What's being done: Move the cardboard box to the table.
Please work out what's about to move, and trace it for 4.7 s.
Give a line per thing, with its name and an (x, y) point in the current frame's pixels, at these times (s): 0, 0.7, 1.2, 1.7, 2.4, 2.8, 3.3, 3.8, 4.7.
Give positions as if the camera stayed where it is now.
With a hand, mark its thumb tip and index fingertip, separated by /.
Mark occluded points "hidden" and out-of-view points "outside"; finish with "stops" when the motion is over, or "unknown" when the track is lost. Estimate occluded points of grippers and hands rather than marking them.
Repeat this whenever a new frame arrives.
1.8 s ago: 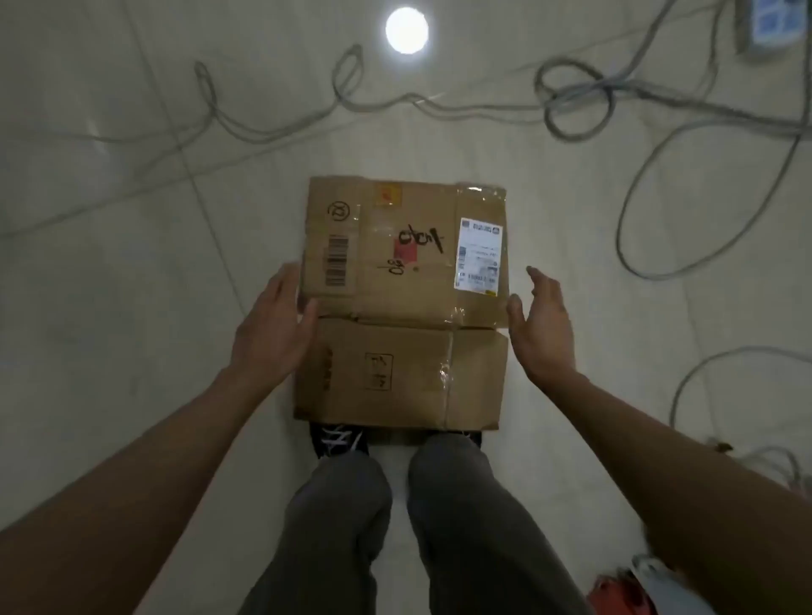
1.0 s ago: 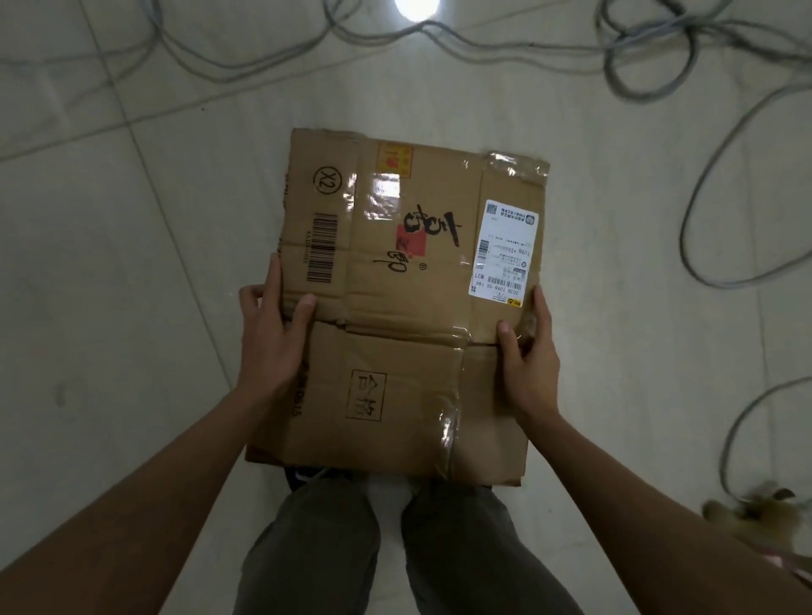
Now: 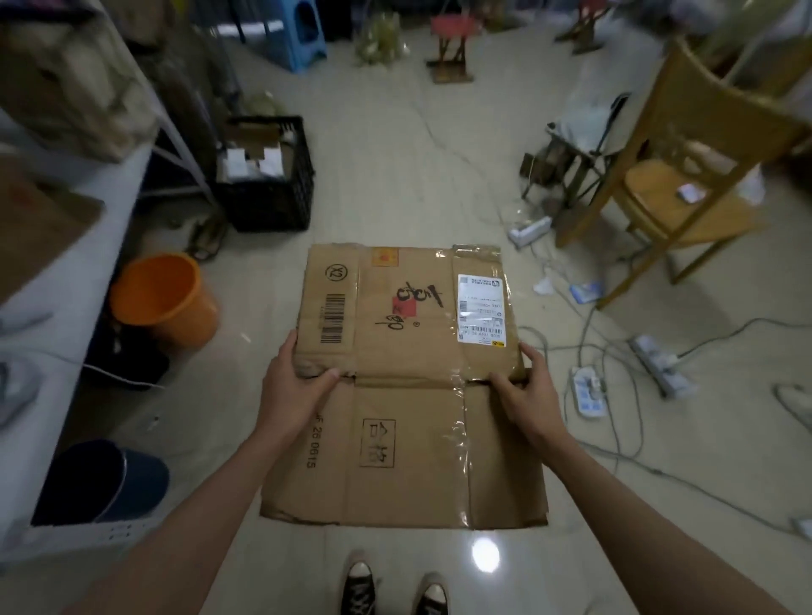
brown cardboard box with shipping label: (407, 380) (387, 100) outside outside outside outside outside outside outside
left hand: (342, 368)/(311, 325) (284, 74)/(241, 24) outside outside outside outside outside outside outside
right hand: (492, 372)/(516, 342) (512, 77)/(546, 40) outside outside outside outside outside outside outside

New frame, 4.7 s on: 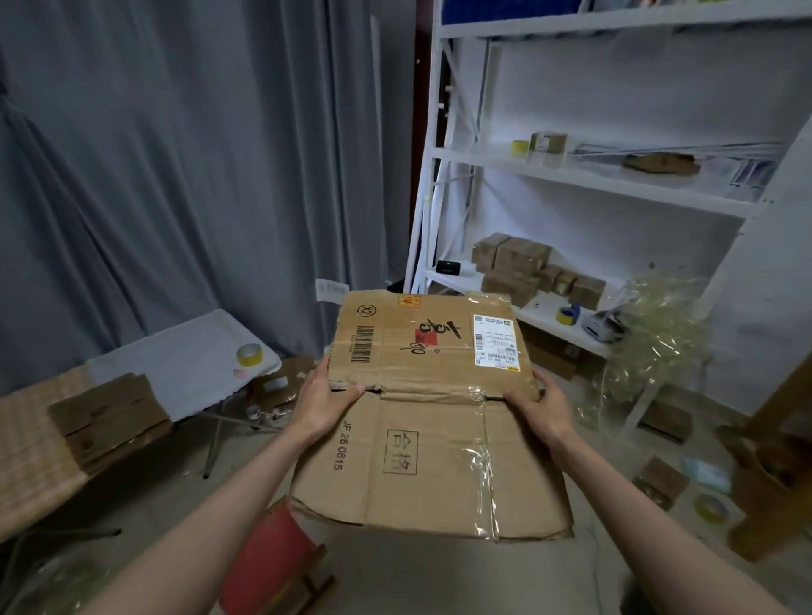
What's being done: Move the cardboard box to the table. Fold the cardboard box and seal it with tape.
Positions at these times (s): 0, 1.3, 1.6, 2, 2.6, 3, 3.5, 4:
brown cardboard box with shipping label: (430, 402) (282, 266) (247, 266) (205, 273) (166, 307) (167, 343) (163, 384) (163, 388)
left hand: (364, 384)/(345, 355) (245, 268)/(227, 265) (212, 270)/(193, 271) (168, 278)/(139, 281) (125, 317)/(105, 316) (128, 353)/(101, 352) (129, 391)/(103, 388) (129, 390)/(107, 389)
right hand: (505, 392)/(526, 367) (308, 242)/(312, 239) (271, 246)/(273, 242) (231, 254)/(229, 250) (199, 287)/(209, 281) (198, 323)/(207, 315) (197, 365)/(202, 355) (194, 365)/(205, 357)

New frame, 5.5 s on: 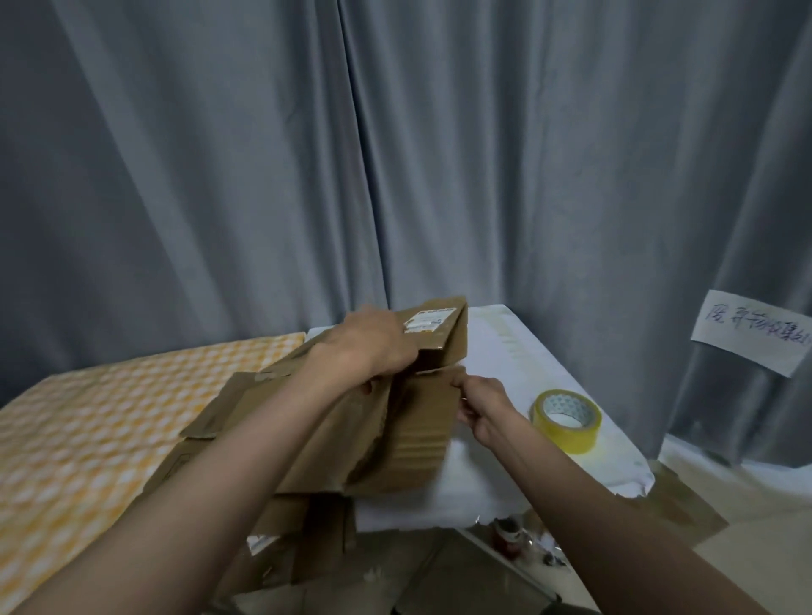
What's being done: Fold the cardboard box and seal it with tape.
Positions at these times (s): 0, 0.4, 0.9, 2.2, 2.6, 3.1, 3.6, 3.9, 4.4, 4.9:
brown cardboard box with shipping label: (381, 399) (362, 299) (423, 342) (434, 352) (440, 346) (436, 346) (420, 343) (418, 335) (419, 347) (418, 347)
left hand: (405, 337)/(388, 353) (305, 180)/(300, 232) (301, 264)/(323, 285) (354, 285)/(364, 296) (326, 279)/(329, 281) (325, 280)/(332, 284) (316, 302)/(329, 304) (310, 288)/(315, 294) (317, 313)/(298, 294) (338, 271)/(343, 262)
right hand: (455, 389)/(454, 386) (454, 295)/(456, 297) (523, 256)/(525, 260) (490, 270)/(501, 269) (530, 265)/(534, 284) (538, 280)/(539, 297) (516, 306)/(515, 325) (509, 288)/(506, 299) (493, 303)/(491, 305) (473, 304)/(469, 310)

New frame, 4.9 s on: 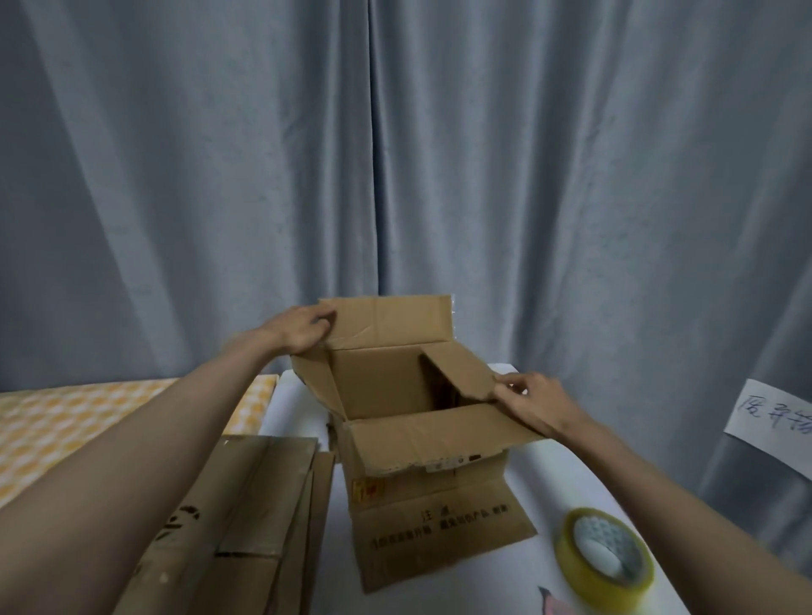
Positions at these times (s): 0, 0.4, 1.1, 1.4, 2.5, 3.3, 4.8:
brown cardboard box with shipping label: (416, 431) (415, 427) (416, 432) (405, 424) (410, 437) (431, 413) (371, 476)
left hand: (325, 318)/(333, 306) (308, 298)/(326, 300) (368, 363)/(307, 303) (354, 359)/(324, 323) (351, 366)/(321, 346) (405, 371)/(379, 365) (345, 444)/(307, 420)
right hand: (494, 386)/(485, 388) (483, 388)/(495, 387) (489, 378)/(493, 384) (517, 382)/(489, 378) (435, 397)/(476, 402) (462, 357)/(469, 377) (412, 416)/(412, 431)

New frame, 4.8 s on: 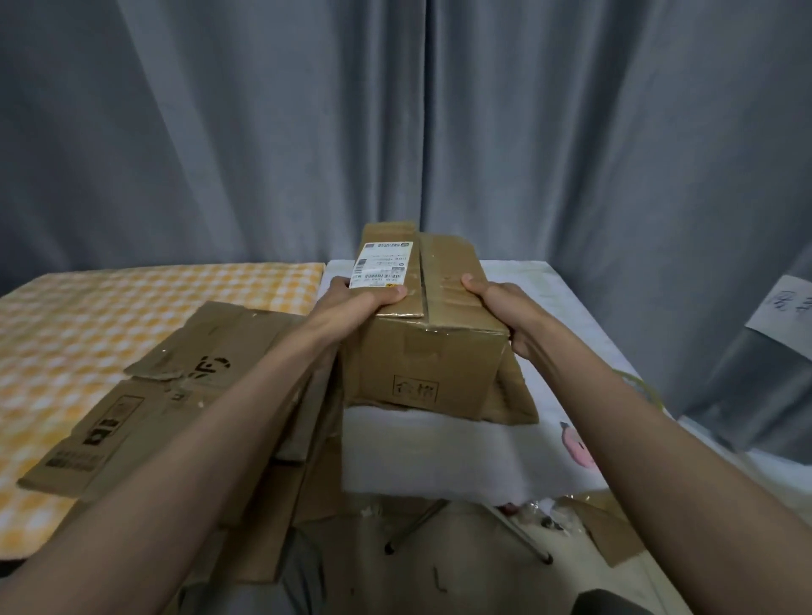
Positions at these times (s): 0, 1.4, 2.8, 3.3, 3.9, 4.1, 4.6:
brown cardboard box with shipping label: (422, 327) (457, 342) (451, 337) (449, 343) stops
yellow tape roll: (641, 391) (641, 391) (509, 224) (479, 226) stops
left hand: (407, 288)/(367, 280) (478, 348)/(485, 294) (484, 338)/(482, 283) (466, 189)/(486, 182) (469, 193)/(473, 191) (465, 191)/(469, 194) (432, 193)/(438, 181)
right hand: (461, 277)/(458, 294) (501, 274)/(489, 302) (499, 262)/(503, 245) (483, 272)/(477, 254) (478, 267)/(474, 243) (480, 264)/(476, 241) (499, 231)/(486, 253)

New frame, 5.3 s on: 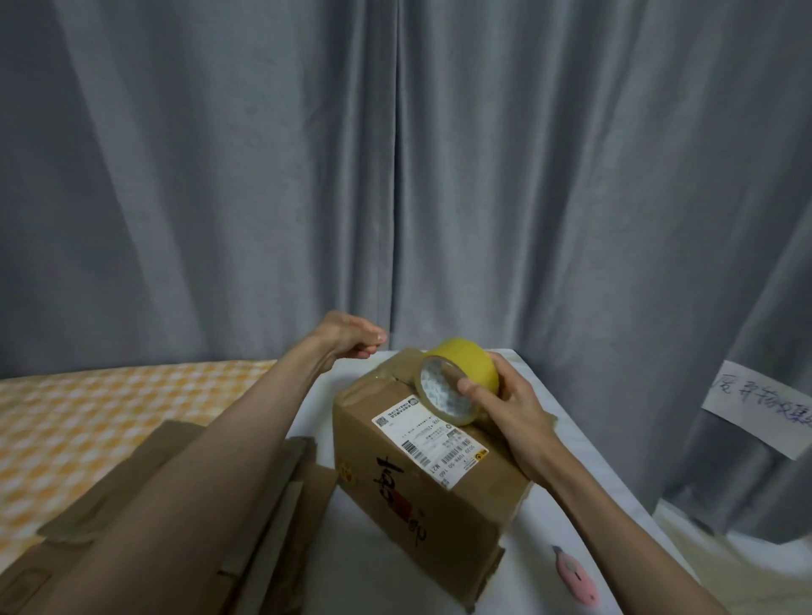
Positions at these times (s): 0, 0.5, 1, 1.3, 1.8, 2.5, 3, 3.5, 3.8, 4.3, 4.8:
brown cardboard box with shipping label: (434, 469) (434, 469) (431, 471) (429, 468) (433, 469) (441, 471) (439, 475) (443, 472) (444, 472) (447, 479) (447, 468)
yellow tape roll: (457, 380) (426, 370) (425, 369) (449, 385) (457, 392) (482, 399) (530, 430) (618, 506) (640, 564) (572, 569) (542, 579)
left hand: (379, 344)/(379, 342) (374, 363)/(375, 364) (381, 355)/(385, 361) (383, 364)/(386, 357) (401, 393)/(415, 363) (425, 404)/(440, 382) (435, 418)/(440, 377) (436, 420)/(442, 380) (437, 420)/(445, 381) (447, 417)/(456, 389) (501, 438)/(472, 400)
right hand: (458, 381)/(459, 360) (443, 396)/(448, 372) (439, 394)/(449, 370) (461, 378)/(460, 364) (462, 365)/(460, 373) (478, 426)/(485, 393) (517, 411)/(516, 398) (565, 455)/(592, 454) (584, 519)/(605, 512) (534, 531)/(539, 505) (509, 533)/(519, 529)

